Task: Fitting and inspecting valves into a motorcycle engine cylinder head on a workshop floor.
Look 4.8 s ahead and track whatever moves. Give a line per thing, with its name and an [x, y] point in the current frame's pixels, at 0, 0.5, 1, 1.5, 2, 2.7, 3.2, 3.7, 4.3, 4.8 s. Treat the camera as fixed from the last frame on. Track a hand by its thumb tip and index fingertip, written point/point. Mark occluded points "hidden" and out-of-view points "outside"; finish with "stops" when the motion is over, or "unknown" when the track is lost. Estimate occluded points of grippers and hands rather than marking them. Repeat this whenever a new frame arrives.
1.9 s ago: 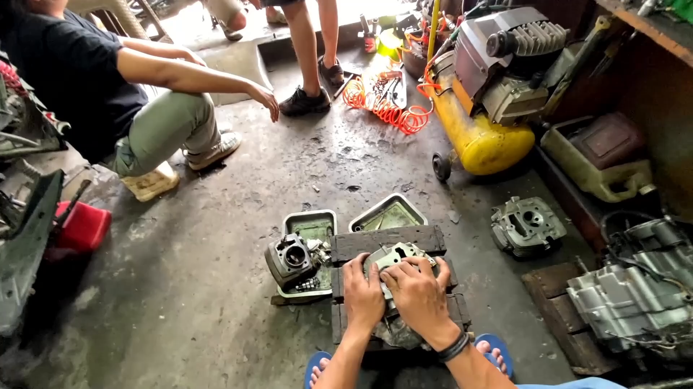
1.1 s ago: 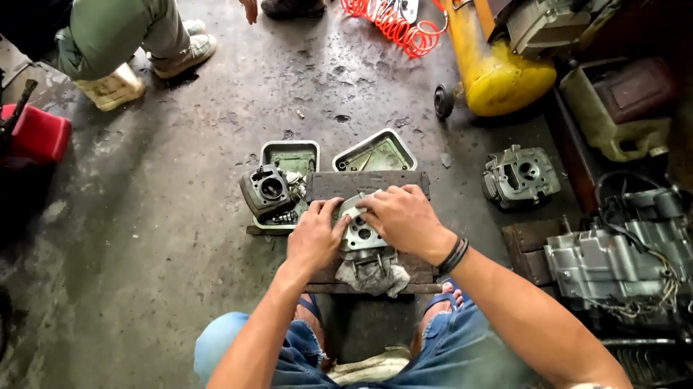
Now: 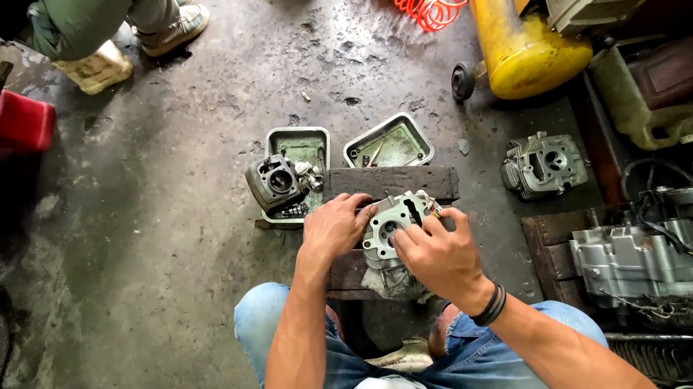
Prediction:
left hand: [371, 207]/[370, 202] [368, 209]/[369, 204] [370, 209]/[365, 210] [368, 215]/[368, 211] [374, 219]/[374, 208] [372, 223]/[375, 208] stops
right hand: [398, 232]/[407, 237] [409, 233]/[404, 233] [402, 234]/[404, 238] [395, 237]/[400, 239] [400, 256]/[406, 252] [391, 241]/[399, 241] [395, 241]/[395, 238] [400, 240]/[401, 241] stops

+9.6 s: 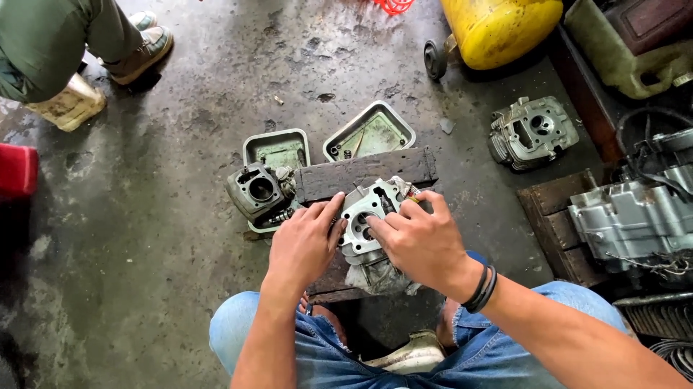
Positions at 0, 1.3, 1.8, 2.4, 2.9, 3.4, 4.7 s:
right hand: [372, 222]/[372, 219] [372, 224]/[373, 222] [372, 222]/[376, 220] [379, 219]/[378, 217] [381, 220]/[369, 220] [378, 217]/[375, 220] [387, 223]/[392, 223]

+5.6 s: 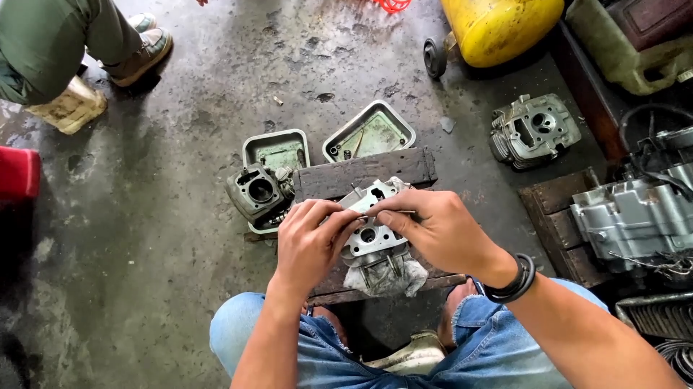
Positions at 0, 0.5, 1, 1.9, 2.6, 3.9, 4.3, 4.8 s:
left hand: [357, 218]/[356, 217] [340, 218]/[321, 224] [342, 224]/[330, 210] stops
right hand: [384, 213]/[374, 212] [372, 222]/[378, 222] [356, 221]/[370, 223] [356, 216]/[370, 218] stops

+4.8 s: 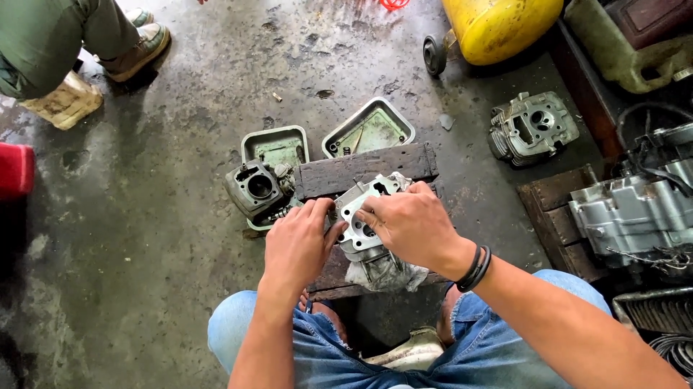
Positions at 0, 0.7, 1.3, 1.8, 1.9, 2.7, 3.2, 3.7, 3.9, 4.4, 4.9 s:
silver motorcycle cylinder head: [369, 217] [370, 218] [368, 218] [368, 218] [368, 218] [368, 219] [369, 221] [362, 236] [361, 240] [383, 249] [403, 315]
thin steel engine valve: hidden hidden hidden hidden hidden hidden hidden hidden [387, 203] [427, 167] [419, 149]
left hand: [341, 224]/[330, 209] [342, 224]/[330, 210] [342, 225]/[330, 210] [341, 225]/[329, 210] [342, 226]/[330, 211] [343, 227]/[330, 214] [343, 229]/[328, 213] [373, 276]/[331, 201] [379, 272]/[328, 201] [396, 293]/[344, 214] [375, 320]/[356, 273]
right hand: [361, 211]/[370, 217] [362, 209]/[372, 217] [362, 210]/[373, 221] [363, 206]/[373, 220] [362, 207]/[372, 216] [361, 208]/[376, 217] [357, 213]/[369, 217] [374, 197]/[374, 199] [389, 206]/[373, 203] [411, 180]/[400, 159] [417, 169]/[408, 142]

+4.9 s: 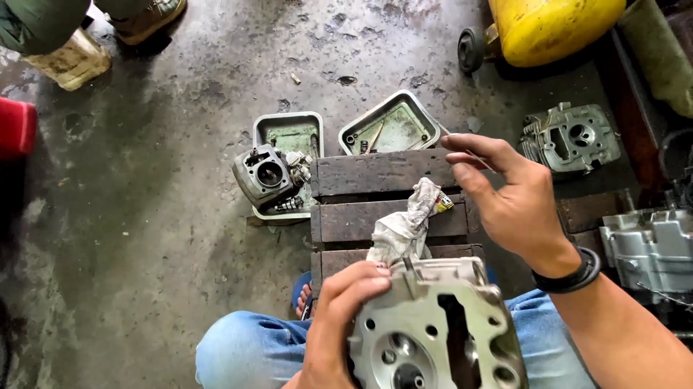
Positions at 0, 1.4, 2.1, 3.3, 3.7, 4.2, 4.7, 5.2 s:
silver motorcycle cylinder head: [433, 335] [438, 347] [424, 259] [419, 249] [412, 248] [413, 253] [408, 238] [416, 248]
thin steel engine valve: [466, 149] [472, 274] [459, 171] [451, 172] [438, 177] [441, 181] [422, 175] [432, 170]
left hand: [399, 335]/[385, 282] [398, 374]/[381, 345] [435, 316]/[382, 207] [432, 298]/[384, 209] [421, 294]/[378, 211] [427, 303]/[377, 213] [424, 279]/[372, 214] [437, 297]/[367, 214]
right hand: [459, 172]/[454, 140] [528, 351]/[468, 257] [468, 216]/[458, 155] [449, 209]/[448, 150] [439, 212]/[433, 152] [444, 216]/[436, 154] [431, 202]/[416, 157] [441, 207]/[425, 149]

